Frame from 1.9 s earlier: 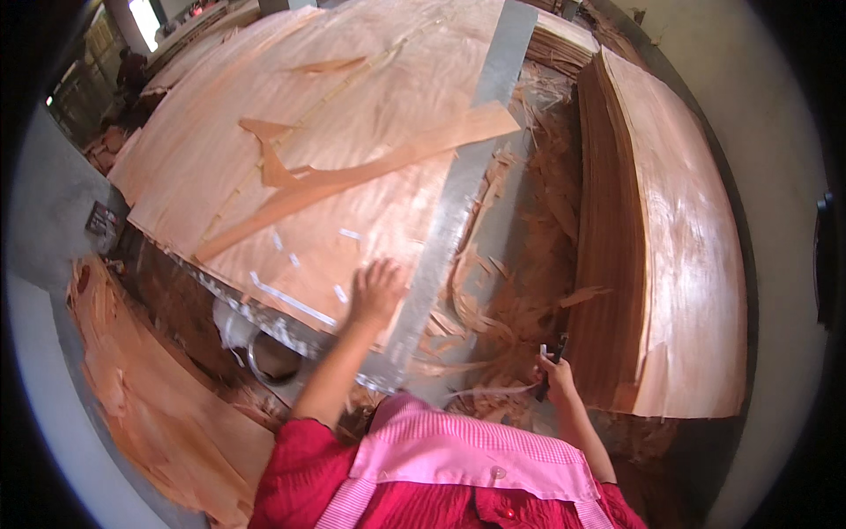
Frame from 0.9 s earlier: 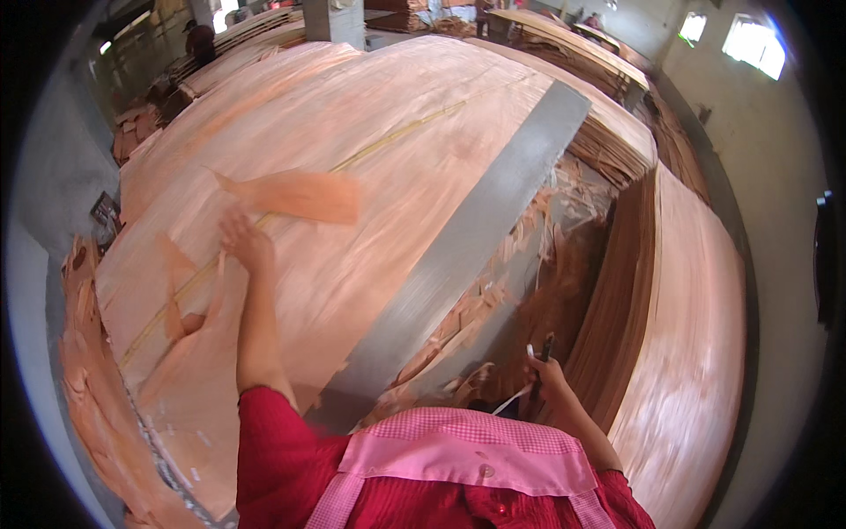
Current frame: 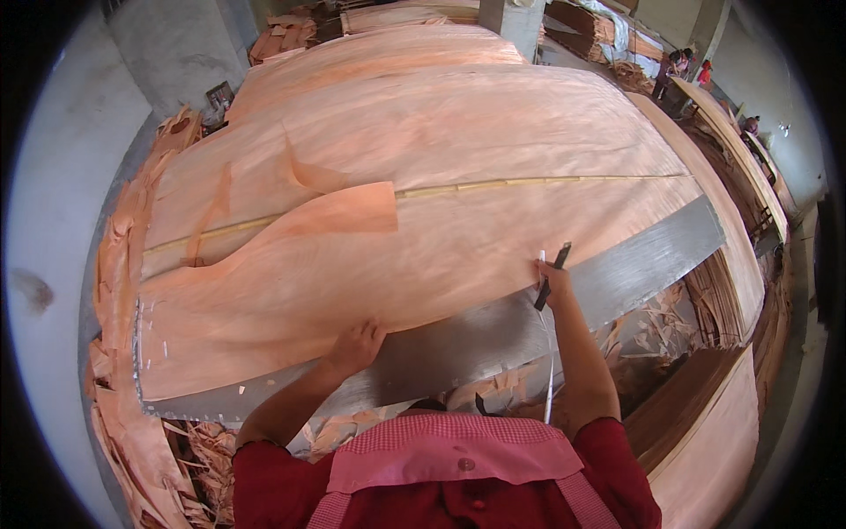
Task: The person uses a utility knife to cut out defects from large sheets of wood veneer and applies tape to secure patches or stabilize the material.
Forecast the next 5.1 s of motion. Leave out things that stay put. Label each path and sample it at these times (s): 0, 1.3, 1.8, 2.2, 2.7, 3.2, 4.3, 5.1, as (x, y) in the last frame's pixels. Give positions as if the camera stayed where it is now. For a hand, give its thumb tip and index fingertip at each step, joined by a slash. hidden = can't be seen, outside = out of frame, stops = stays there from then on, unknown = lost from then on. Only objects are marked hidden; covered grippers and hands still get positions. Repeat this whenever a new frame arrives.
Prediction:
black utility knife: (553, 275) (549, 306) (525, 235) (530, 249) (544, 305) (549, 272) (521, 260) (418, 281)
white tape strip: (549, 344) (581, 360) (573, 339) (596, 257) stops
large veneer sheet: (397, 225) (347, 302) (325, 285) (325, 285) (422, 258) (438, 261) stops
thin bamboo stick: (416, 192) (379, 317) (387, 249) (401, 249) (438, 321) (464, 288) (455, 320) (455, 320)
long veneer strip: (278, 238) (245, 403) (238, 220) (344, 286) (350, 395) (338, 325) (419, 163) (359, 180)
Y-shaped veneer scrap: (214, 212) (214, 212) (214, 212) (214, 212) (214, 212) (214, 212) (214, 212) (247, 339)
left hand: (375, 340)/(377, 328) (268, 398)/(251, 405) (205, 231)/(205, 221) (326, 337)/(310, 321) (308, 407)/(296, 396) (314, 399)/(306, 380) (424, 162)/(413, 161) (317, 263)/(310, 249)
right hand: (542, 263)/(536, 263) (548, 314)/(552, 305) (526, 243)/(530, 238) (526, 251)/(531, 247) (544, 307)/(548, 298) (545, 275)/(550, 272) (524, 262)/(518, 259) (420, 287)/(427, 278)

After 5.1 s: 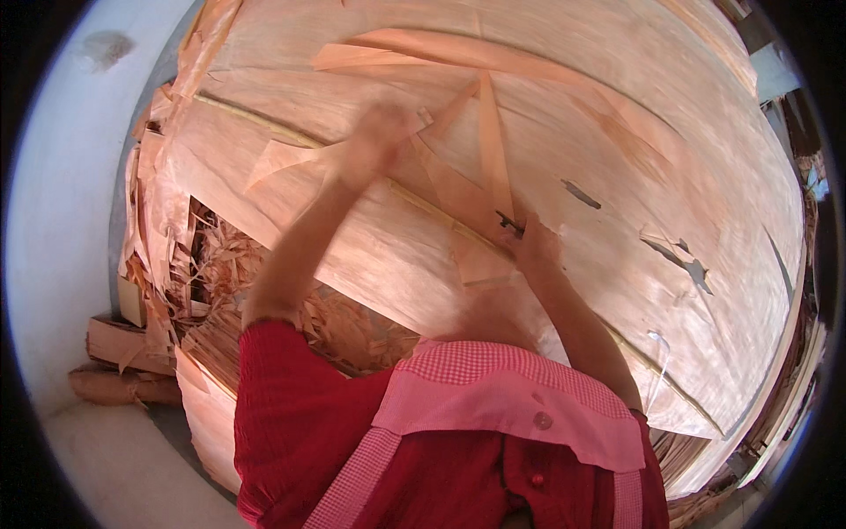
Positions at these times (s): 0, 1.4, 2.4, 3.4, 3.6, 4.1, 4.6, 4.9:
black utility knife: (510, 224) (553, 184) (559, 186) (568, 299) (637, 300) (662, 337) (620, 230) (609, 236)
white tape strip: (658, 364) (658, 364) (658, 364) (658, 364) (658, 364) (652, 393) (607, 301) (612, 363)
Y-shaped veneer scrap: (297, 156) (344, 207) stops
wedge-shaped veneer scrap: (469, 185) (571, 163) (547, 135) (517, 214) (490, 198) (531, 229) (529, 229) (526, 235)
left hand: (413, 135)/(414, 112) (537, 177)/(548, 161) (567, 196)/(553, 151) (577, 201)/(579, 195) (569, 198)/(569, 194) (590, 221)/(597, 209) (590, 223)/(608, 207) (588, 241)/(608, 227)
right hand: (507, 232)/(521, 228) (566, 206)/(565, 183) (574, 181)/(555, 168) (572, 298)/(567, 288) (625, 314)/(625, 311) (656, 342)/(657, 345) (606, 218)/(600, 225) (606, 243)/(607, 249)

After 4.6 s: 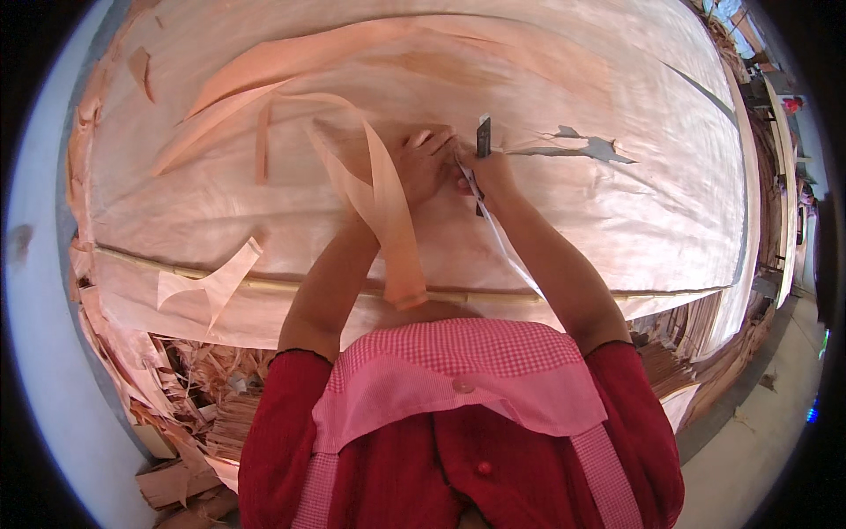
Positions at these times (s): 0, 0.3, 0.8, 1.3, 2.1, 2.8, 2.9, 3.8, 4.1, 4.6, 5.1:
black utility knife: (482, 156) (475, 168) (407, 146) (485, 154) (693, 221) (429, 131) (428, 130) (447, 171) (577, 192) (672, 223) (710, 168)
white tape strip: (500, 238) (541, 295) (440, 224) (523, 243) (693, 281) (474, 202) (470, 204) (482, 244) (565, 245) (646, 245) (696, 246)
long veneer strip: (377, 37) (377, 37) (377, 37) (377, 37) (377, 37) (377, 37) (377, 37) (377, 37) (377, 37) (377, 37) (480, 71)
wedge-shaped veneer scrap: (383, 212) (383, 219) (340, 216) (294, 242) (395, 382) hidden hidden hidden hidden hidden hidden
left hand: (444, 168)/(454, 141) (449, 188)/(462, 162) (389, 166)/(385, 137) (337, 206)/(340, 177) (391, 193)/(371, 166) (385, 156)/(371, 126) (386, 156)/(374, 126) (414, 187)/(421, 162) (408, 182)/(386, 148) (468, 105)/(475, 81) (529, 42)/(520, 43)
right hand: (460, 153)/(458, 163) (475, 177)/(481, 181) (384, 152)/(389, 164) (470, 170)/(474, 178) (689, 225)/(683, 225) (407, 138)/(412, 148) (407, 139)/(411, 149) (428, 174)/(434, 182) (562, 201)/(563, 206) (674, 229)/(677, 227) (694, 157)/(701, 136)

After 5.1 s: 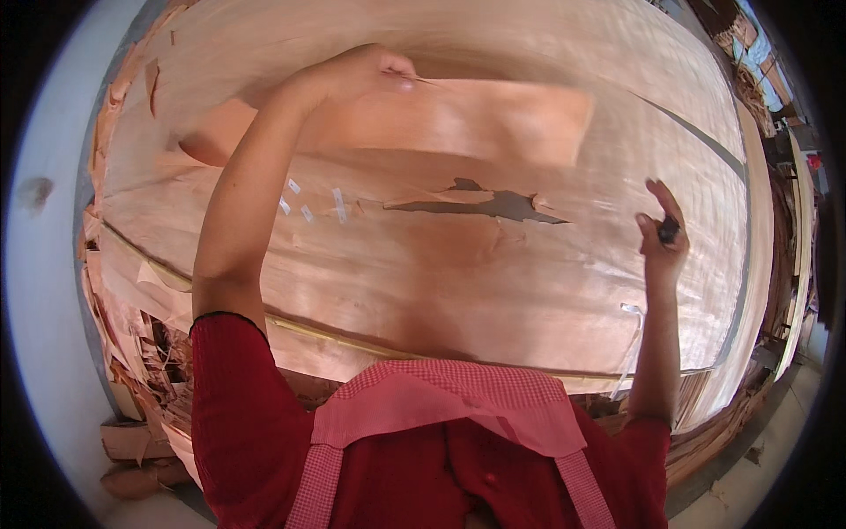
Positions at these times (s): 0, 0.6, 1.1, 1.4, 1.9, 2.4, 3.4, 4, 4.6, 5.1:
black utility knife: (668, 230) (557, 240) (568, 235) (571, 235) (558, 206) (363, 207) (607, 211) (410, 187) (468, 178) (463, 179)
long veneer strip: (397, 116) (394, 179) (379, 192) (373, 192) (373, 196) (374, 198) (387, 206) (363, 209) (406, 205) (443, 206)
left hand: (403, 87)/(402, 88) (357, 201)/(359, 178) (332, 208)/(338, 190) (308, 206)/(312, 188) (344, 212)/(344, 186) (364, 203)/(350, 178) (386, 212)/(346, 177) (387, 215)/(353, 176) (402, 207)/(419, 170) (434, 207)/(435, 174)
right hand: (644, 214)/(658, 185) (554, 246)/(556, 219) (566, 243)/(561, 217) (566, 241)/(562, 218) (546, 219)/(550, 202) (376, 217)/(374, 194) (609, 225)/(595, 196) (425, 188)/(403, 183) (477, 186)/(469, 173) (479, 183)/(463, 173)

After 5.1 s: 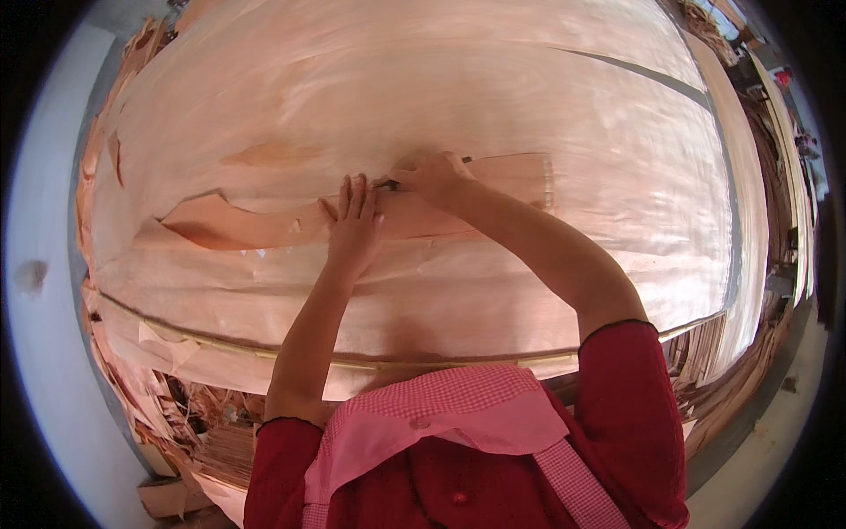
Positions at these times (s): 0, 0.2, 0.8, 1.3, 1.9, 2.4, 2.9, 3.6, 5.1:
black utility knife: (399, 181) (419, 175) (550, 229) (566, 171) (499, 198) (572, 298) (578, 280) (589, 286) (641, 215)
long veneer strip: (370, 212) (379, 209) (374, 210) (332, 219) (184, 262) (174, 292) stops
leaf-shaped veneer patch: hidden hidden hidden (446, 198) (409, 202) (438, 263) (432, 323) (457, 327) (436, 222)
pale jagged veneer offcut: hidden hidden hidden hidden hidden (403, 193) (388, 174) (245, 220) (245, 220)
left hand: (378, 214)/(372, 182) (377, 214)/(372, 183) (380, 210)/(371, 181) (373, 221)/(374, 202) (222, 274)/(226, 270) (361, 218)/(355, 181) (277, 191)/(279, 181) (466, 203)/(468, 203) (317, 251)/(315, 224)
right hand: (414, 181)/(399, 175) (436, 179)/(424, 171) (563, 249)/(557, 219) (553, 194)/(560, 195) (505, 202)/(514, 190) (572, 290)/(566, 285) (559, 280)/(553, 273) (570, 285)/(567, 281) (622, 225)/(629, 226)

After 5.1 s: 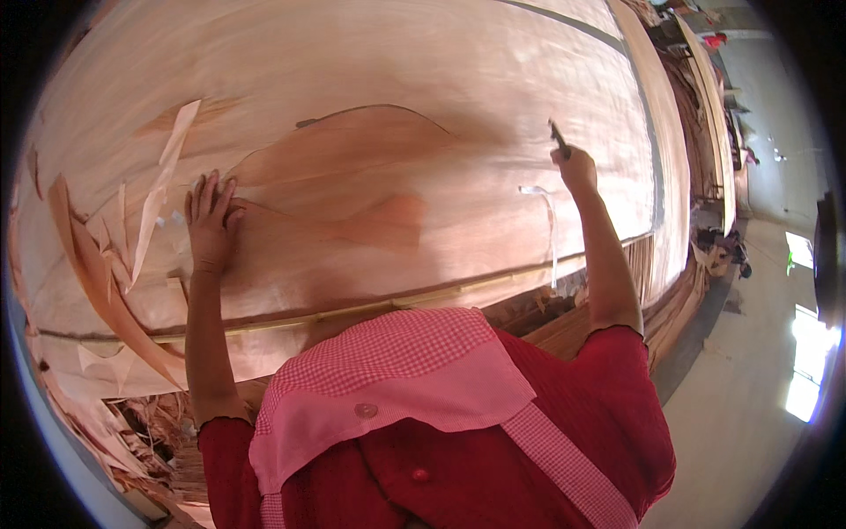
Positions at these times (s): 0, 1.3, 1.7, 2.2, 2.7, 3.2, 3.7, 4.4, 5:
black utility knife: (560, 142) (474, 191) (300, 186) (289, 226) (321, 238) (324, 254) (298, 169) (257, 160) (274, 176)
white tape strip: (549, 227) (405, 232) (213, 295) (158, 344) (145, 381) (158, 404) (226, 250) (230, 221) (256, 207)
leaf-shaped veneer patch: (357, 159) (333, 148) (331, 144) (306, 162) (306, 162) (306, 162) (341, 143) (338, 141) (347, 143)
left hand: (236, 210)/(232, 179) (247, 206)/(235, 177) (248, 205)/(234, 175) (241, 240)/(244, 232) (195, 275)/(186, 272) (253, 286)/(244, 268) (256, 201)/(246, 178) (246, 203)/(232, 181) (255, 213)/(253, 185)
right hand: (542, 152)/(549, 153) (462, 212)/(450, 202) (280, 188)/(284, 193) (269, 242)/(275, 235) (300, 261)/(297, 248) (297, 287)/(289, 269) (282, 197)/(284, 197) (243, 177)/(248, 181) (289, 185)/(298, 183)

